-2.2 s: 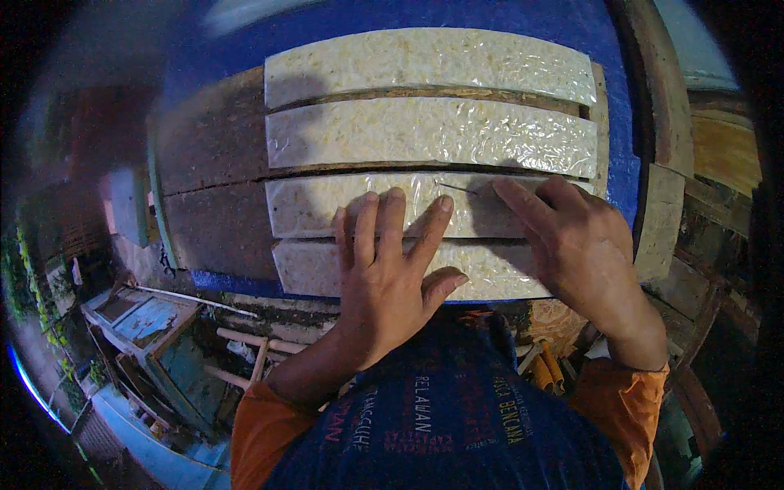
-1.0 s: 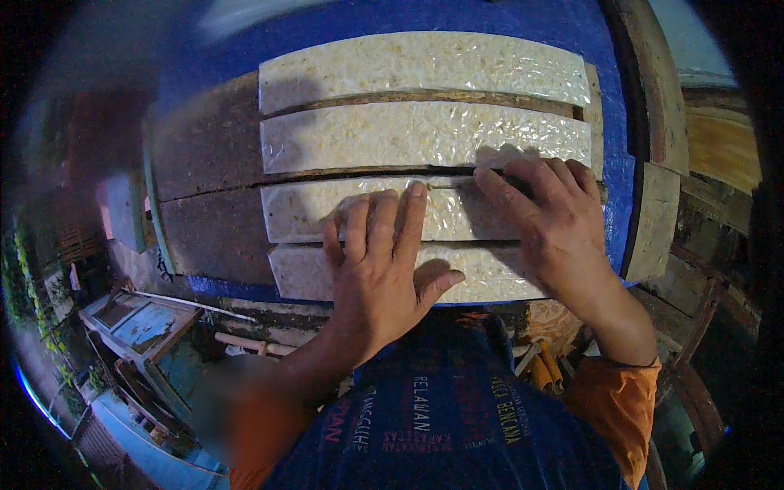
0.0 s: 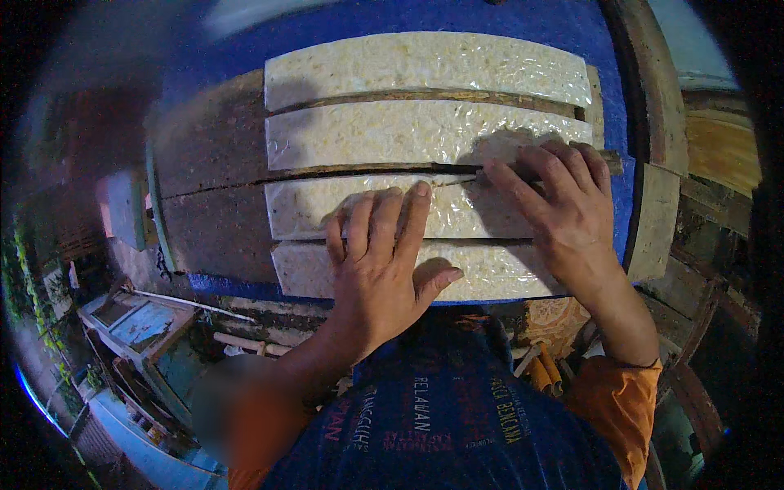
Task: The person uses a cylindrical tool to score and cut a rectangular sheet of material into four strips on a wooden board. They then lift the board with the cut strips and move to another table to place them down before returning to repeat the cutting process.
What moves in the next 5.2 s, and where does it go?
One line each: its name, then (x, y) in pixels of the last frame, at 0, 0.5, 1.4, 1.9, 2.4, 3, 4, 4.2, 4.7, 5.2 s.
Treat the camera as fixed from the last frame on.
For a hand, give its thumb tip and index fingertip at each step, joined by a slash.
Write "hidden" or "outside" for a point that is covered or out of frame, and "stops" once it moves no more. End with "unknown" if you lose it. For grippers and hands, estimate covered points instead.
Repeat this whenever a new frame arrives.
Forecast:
wooden-handled awl: (533, 170) (523, 173) (538, 182) (523, 186) (520, 199) (507, 212) (624, 230) (634, 238) (639, 277) (639, 277)
blue-edged wooden board with four wrapped strips: (368, 170) (368, 170) (368, 170) (368, 170) (368, 170) (368, 170) (368, 170) (368, 170) (339, 169) (307, 175)
right hand: (531, 204)/(494, 165) (535, 200)/(510, 161) (523, 222)/(503, 170) (517, 227)/(507, 170) (505, 238)/(493, 178) (510, 234)/(494, 184) (609, 207)/(610, 183) (604, 203)/(611, 184) (572, 216)/(564, 214) (582, 205)/(561, 204)

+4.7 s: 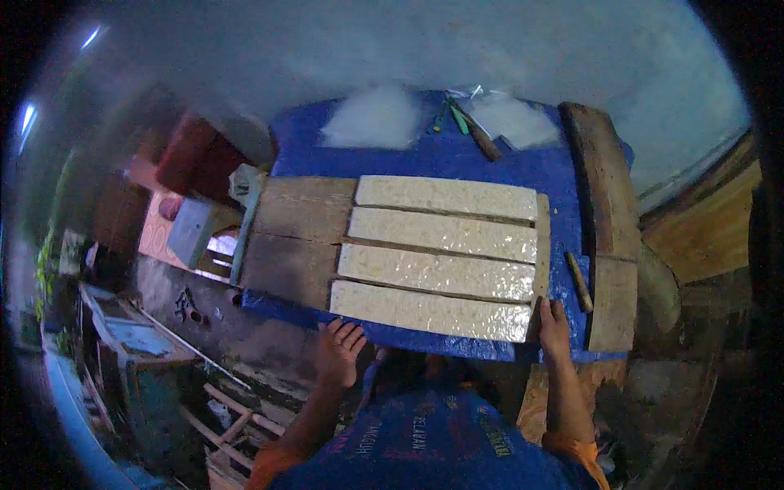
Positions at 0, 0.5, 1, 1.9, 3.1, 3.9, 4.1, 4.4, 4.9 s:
blue-edged wooden board with four wrapped strips: (390, 245) (367, 244) (360, 248) (280, 323) (383, 400) (424, 396) (423, 399) (418, 401) (415, 429)
left hand: (318, 327)/(341, 320) (328, 318)/(384, 304) (319, 302)/(367, 277) (272, 371)/(283, 346) (468, 446)/(436, 431) (500, 431)/(472, 423) (498, 430)/(477, 423) (499, 430)/(480, 425) (502, 463)/(477, 461)
right hand: (546, 299)/(544, 304) (551, 287)/(538, 293) (550, 291)/(531, 285) (522, 294)/(505, 293) (408, 185)/(410, 209) (400, 194)/(401, 216) (396, 192)/(407, 214) (412, 204)/(422, 213) (414, 202)/(414, 203)

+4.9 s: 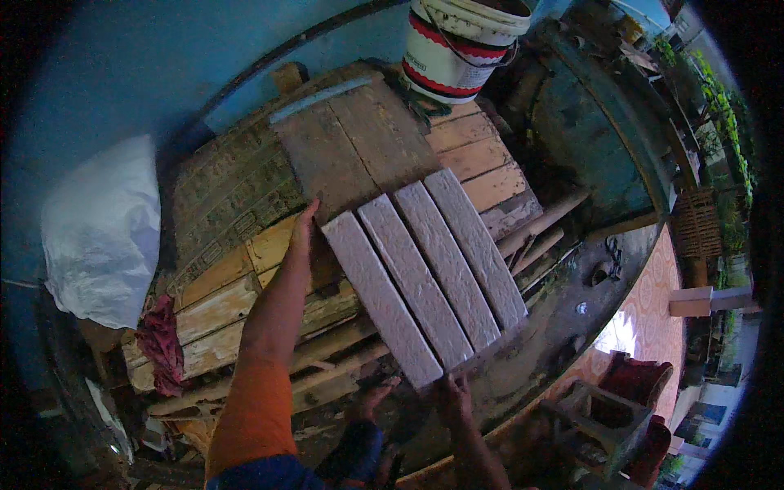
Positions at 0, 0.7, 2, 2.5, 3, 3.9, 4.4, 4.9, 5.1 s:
blue-edged wooden board with four wrapped strips: (387, 202) (383, 179) (402, 177) (402, 177) (402, 177) hidden hidden hidden hidden
left hand: (316, 194)/(330, 193) (311, 193)/(324, 211) (337, 378)/(330, 362) (332, 424)/(328, 414) (412, 471)/(408, 452) outside unknown
right hand: (450, 378)/(450, 379) (440, 336)/(435, 337) (431, 436)/(436, 430) outside outside outside outside outside outside

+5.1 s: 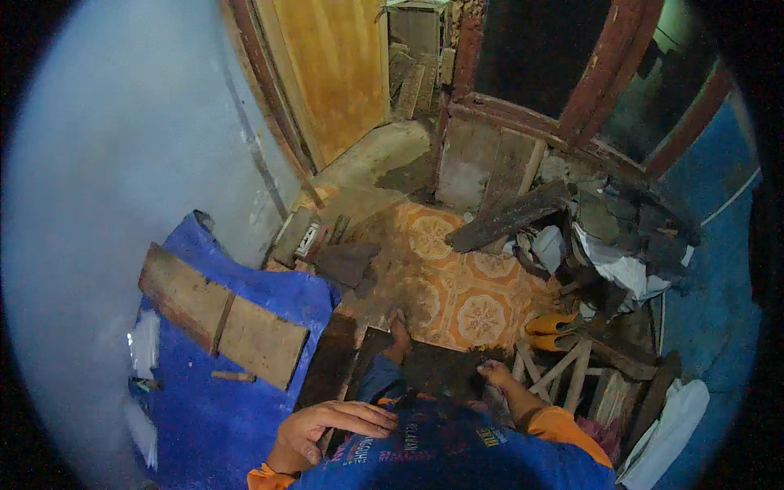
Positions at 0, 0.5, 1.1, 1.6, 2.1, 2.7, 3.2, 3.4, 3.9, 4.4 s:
left hand: (308, 459)/(382, 437) (305, 223)/(378, 229) (328, 139)/(349, 152) (345, 151)/(354, 148) (313, 156)/(317, 162) (327, 126)/(328, 130) (368, 105)/(370, 108) (380, 101)/(380, 104) (414, 79)/(414, 82) (432, 56)/(431, 59)
right hand: (477, 368)/(486, 366) (481, 261)/(480, 259) (474, 227)/(475, 230) (415, 180)/(419, 182) (414, 131)/(419, 136) (434, 132)/(441, 141) (453, 117)/(458, 124) (461, 124)/(466, 134) (487, 118)/(490, 130) (510, 88)/(510, 97)

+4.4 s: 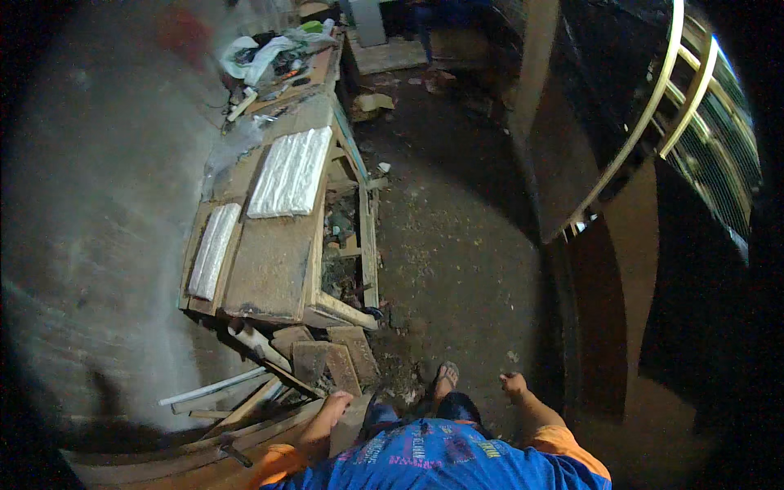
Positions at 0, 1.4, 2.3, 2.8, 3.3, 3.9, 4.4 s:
plain wooden board with four white strips: (281, 212) (281, 212) (296, 209) (309, 220) (365, 274) (360, 269) (377, 263)
left hand: (351, 395)/(352, 397) (333, 283)/(336, 279) (324, 287)/(327, 284) (333, 281)/(331, 279) (425, 300)/(410, 309) (425, 296)/(417, 299) (435, 303)/(430, 301)
right hand: (499, 374)/(499, 383) (350, 142)/(356, 146) (346, 149)/(354, 160) (365, 136)/(368, 152) (379, 149)/(385, 165) (339, 170)/(342, 187) (352, 160)/(352, 181)

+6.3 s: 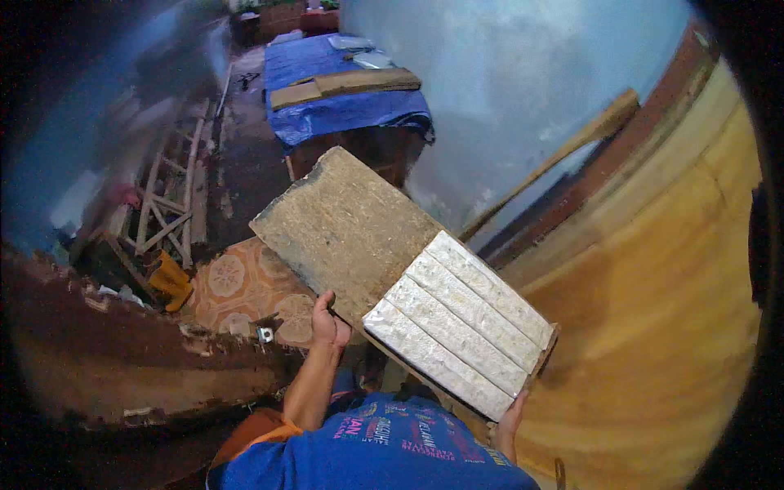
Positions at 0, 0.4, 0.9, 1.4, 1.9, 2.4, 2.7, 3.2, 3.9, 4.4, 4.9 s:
plain wooden board with four white strips: (402, 278) (401, 284) (390, 293) (398, 286) (389, 331) (418, 325) (423, 300) (491, 259) (533, 260) (564, 280) (558, 294)
left hand: (331, 290)/(344, 282) (323, 295)/(337, 288) (305, 303)/(321, 295) (311, 298)/(327, 289) (278, 346)/(290, 331) (296, 343)/(307, 328) (305, 307)/(318, 297) (411, 229)/(426, 230) (484, 219)/(496, 224) (541, 232)/(550, 239) (542, 246)/(549, 256)
right hand: (527, 390)/(514, 382) (524, 395)/(509, 388) (522, 393)/(497, 391) (525, 387)/(499, 390) (511, 403)/(491, 399) (518, 385)/(497, 388) (518, 376)/(495, 381) (548, 372)/(524, 371) (530, 387)/(516, 383) (510, 388)/(507, 377) (485, 392)/(485, 387)

